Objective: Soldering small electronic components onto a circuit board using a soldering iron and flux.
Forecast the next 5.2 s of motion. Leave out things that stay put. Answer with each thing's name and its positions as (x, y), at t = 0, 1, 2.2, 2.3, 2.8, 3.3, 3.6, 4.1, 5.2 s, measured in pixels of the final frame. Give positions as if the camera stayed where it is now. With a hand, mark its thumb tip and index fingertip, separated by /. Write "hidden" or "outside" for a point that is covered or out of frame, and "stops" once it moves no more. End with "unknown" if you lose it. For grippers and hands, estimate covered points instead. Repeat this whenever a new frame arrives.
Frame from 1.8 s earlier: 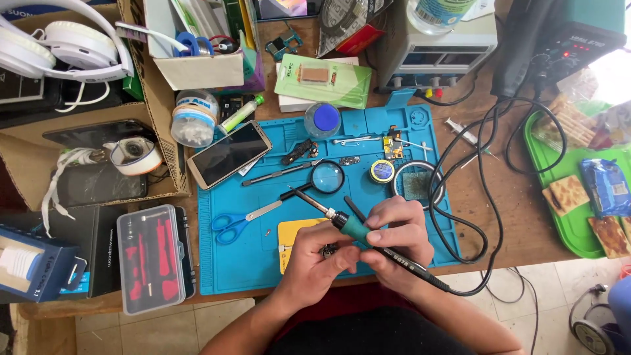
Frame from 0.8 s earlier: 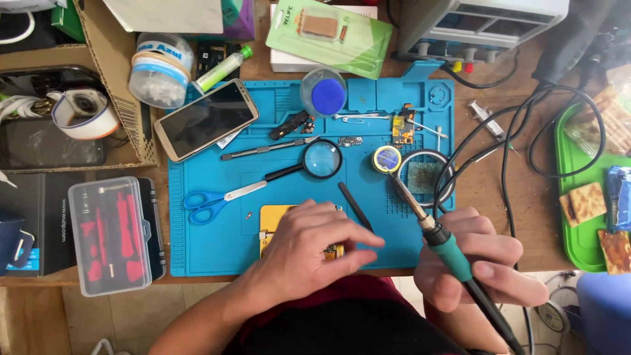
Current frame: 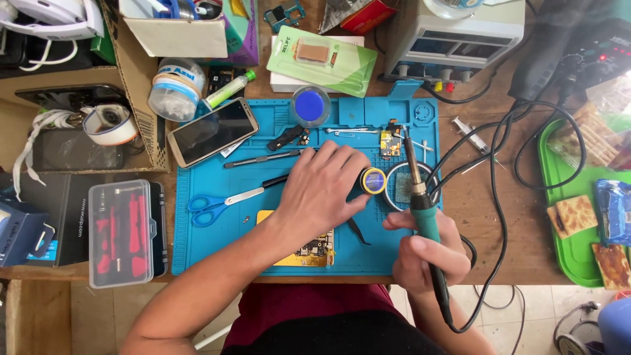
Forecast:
soldering iron with teal grip: (426, 223) (389, 226) (388, 238) (388, 239) (388, 223) (385, 217) (368, 218) (354, 212) (401, 191)
small round brass-colored tin: (369, 181) (344, 261) (356, 259) (357, 259) (352, 266) (349, 249) (343, 254) hidden (328, 216)
round tin lid with blue and yellow label: (374, 180) (354, 261) (366, 261) (366, 261) (361, 268) (359, 250) hidden hidden (375, 202)
left hand: (365, 197)/(362, 166) (353, 294)/(350, 238) (360, 281)/(355, 244) (361, 279)/(355, 247) (360, 292)/(355, 243) (350, 269)/(346, 246) (356, 256)/(358, 256) (350, 243)/(351, 246) (325, 239)/(329, 197)
right hand: (413, 245)/(419, 244) (360, 257)/(379, 251) (384, 264)/(389, 263) (382, 282)/(389, 263) (380, 256)/(391, 248) (376, 245)/(378, 247) (357, 261)/(372, 245) (337, 266)/(351, 234) (367, 231)/(394, 210)

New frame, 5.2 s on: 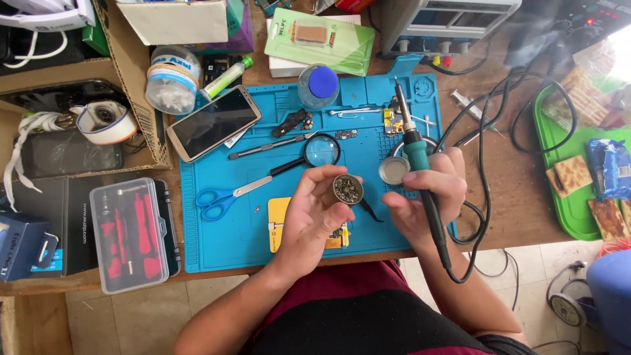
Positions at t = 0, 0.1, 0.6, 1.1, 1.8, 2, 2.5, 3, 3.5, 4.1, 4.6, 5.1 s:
soldering iron with teal grip: (417, 158) (431, 159) (421, 197) (369, 180) (337, 178) (345, 173) (335, 179) (336, 179) (338, 182) (339, 170) (352, 178) (347, 182)
small round brass-colored tin: (347, 189) (345, 193) (322, 200) (294, 180) (291, 183) stops
left hand: (349, 210)/(344, 172) (355, 216)/(343, 172) (327, 214)/(320, 183) (297, 193)/(298, 165) (289, 197)/(292, 169) (289, 197)/(292, 169) (290, 197)/(291, 169) (290, 198)/(291, 170) (291, 196)/(290, 168) (292, 198)/(291, 170) (296, 199)/(296, 173) (291, 201)/(291, 174)
right hand: (388, 200)/(410, 178) (407, 203)/(422, 180) (447, 216)/(448, 192) (385, 182)/(378, 170) (348, 181)/(345, 167) (357, 174)/(353, 164) (339, 185)/(347, 170) (343, 183)/(343, 169) (346, 190)/(346, 177) (346, 172)/(348, 157) (360, 177)/(360, 167) (354, 185)/(355, 174)

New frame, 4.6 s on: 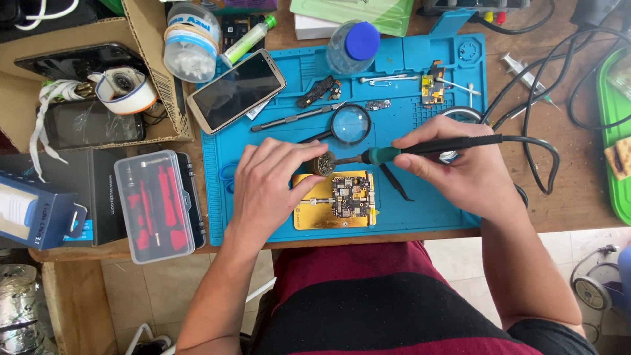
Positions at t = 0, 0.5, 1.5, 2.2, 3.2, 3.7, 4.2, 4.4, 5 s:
soldering iron with teal grip: (386, 155) (381, 159) (372, 160) (358, 165) (370, 159) (362, 157) (394, 149) (387, 153) (380, 156)
right hand: (396, 153)/(397, 142) (388, 162)/(391, 150) (377, 166)/(381, 150) (362, 172)/(368, 158) (374, 165)/(375, 151) (363, 163)/(365, 149) (397, 151)/(404, 134) (393, 151)/(397, 137) (387, 168)/(386, 150)

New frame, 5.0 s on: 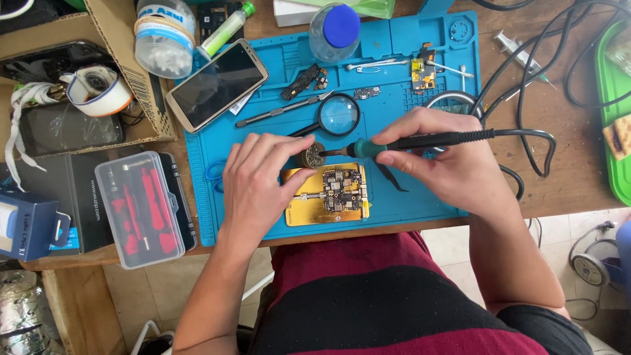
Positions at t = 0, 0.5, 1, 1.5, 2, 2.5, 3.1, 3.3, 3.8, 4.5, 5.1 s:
soldering iron with teal grip: (371, 148) (365, 149) (365, 152) (362, 152) (356, 154) (350, 152) (370, 151) (360, 154) (355, 150) (365, 153) (352, 156)
right hand: (378, 160)/(377, 141) (373, 161)/(370, 143) (373, 164)/(368, 145) (368, 167)/(371, 154) (360, 172)/(363, 156) (351, 161)/(361, 146) (374, 156)/(376, 140) (363, 163)/(364, 147) (351, 156)/(359, 141) (366, 161)/(368, 145) (349, 169)/(352, 150)

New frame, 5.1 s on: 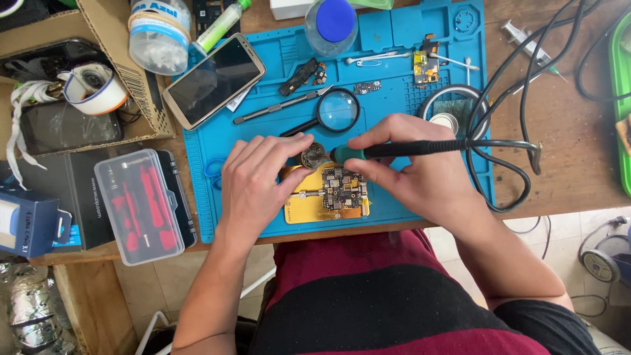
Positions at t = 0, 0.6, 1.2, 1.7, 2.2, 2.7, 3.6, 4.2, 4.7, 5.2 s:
soldering iron with teal grip: (351, 154) (387, 142) (358, 158) (357, 150) (353, 153) (345, 164) (347, 149) (350, 170) (344, 162) (336, 156)
right hand: (348, 166)/(351, 147) (386, 152)/(396, 130) (357, 177)/(365, 163) (351, 164)/(368, 148) (348, 166)/(367, 149) (339, 184)/(348, 172) (338, 159)/(355, 146) (341, 187)/(351, 172) (341, 179)/(341, 164) (329, 174)/(325, 153)

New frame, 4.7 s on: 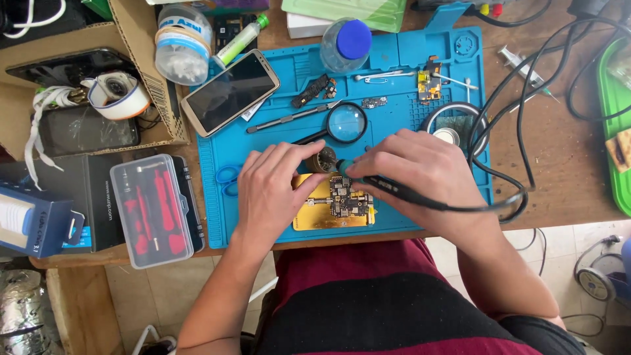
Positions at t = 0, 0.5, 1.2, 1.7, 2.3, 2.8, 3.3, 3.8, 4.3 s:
soldering iron with teal grip: (355, 171) (347, 164) (406, 152) (459, 150) (452, 156) (434, 149) (426, 199) (447, 184) (471, 173)
small round brass-colored tin: (322, 159) (321, 159) (321, 160) (264, 140) (242, 153) stops
left hand: (328, 175)/(321, 144) (331, 174)/(321, 145) (328, 176)/(319, 146) (276, 153)/(254, 127) (263, 161)/(234, 126) (262, 159)/(238, 127) (249, 166)/(231, 132) (258, 174)/(251, 154) (372, 261)/(341, 255)
right hand: (351, 186)/(352, 172) (340, 181)/(337, 161) (406, 161)/(416, 141) (473, 152)/(464, 138) (472, 154)/(468, 143) (439, 150)/(432, 140) (440, 214)/(435, 203) (453, 200)/(451, 187) (465, 178)/(490, 171)

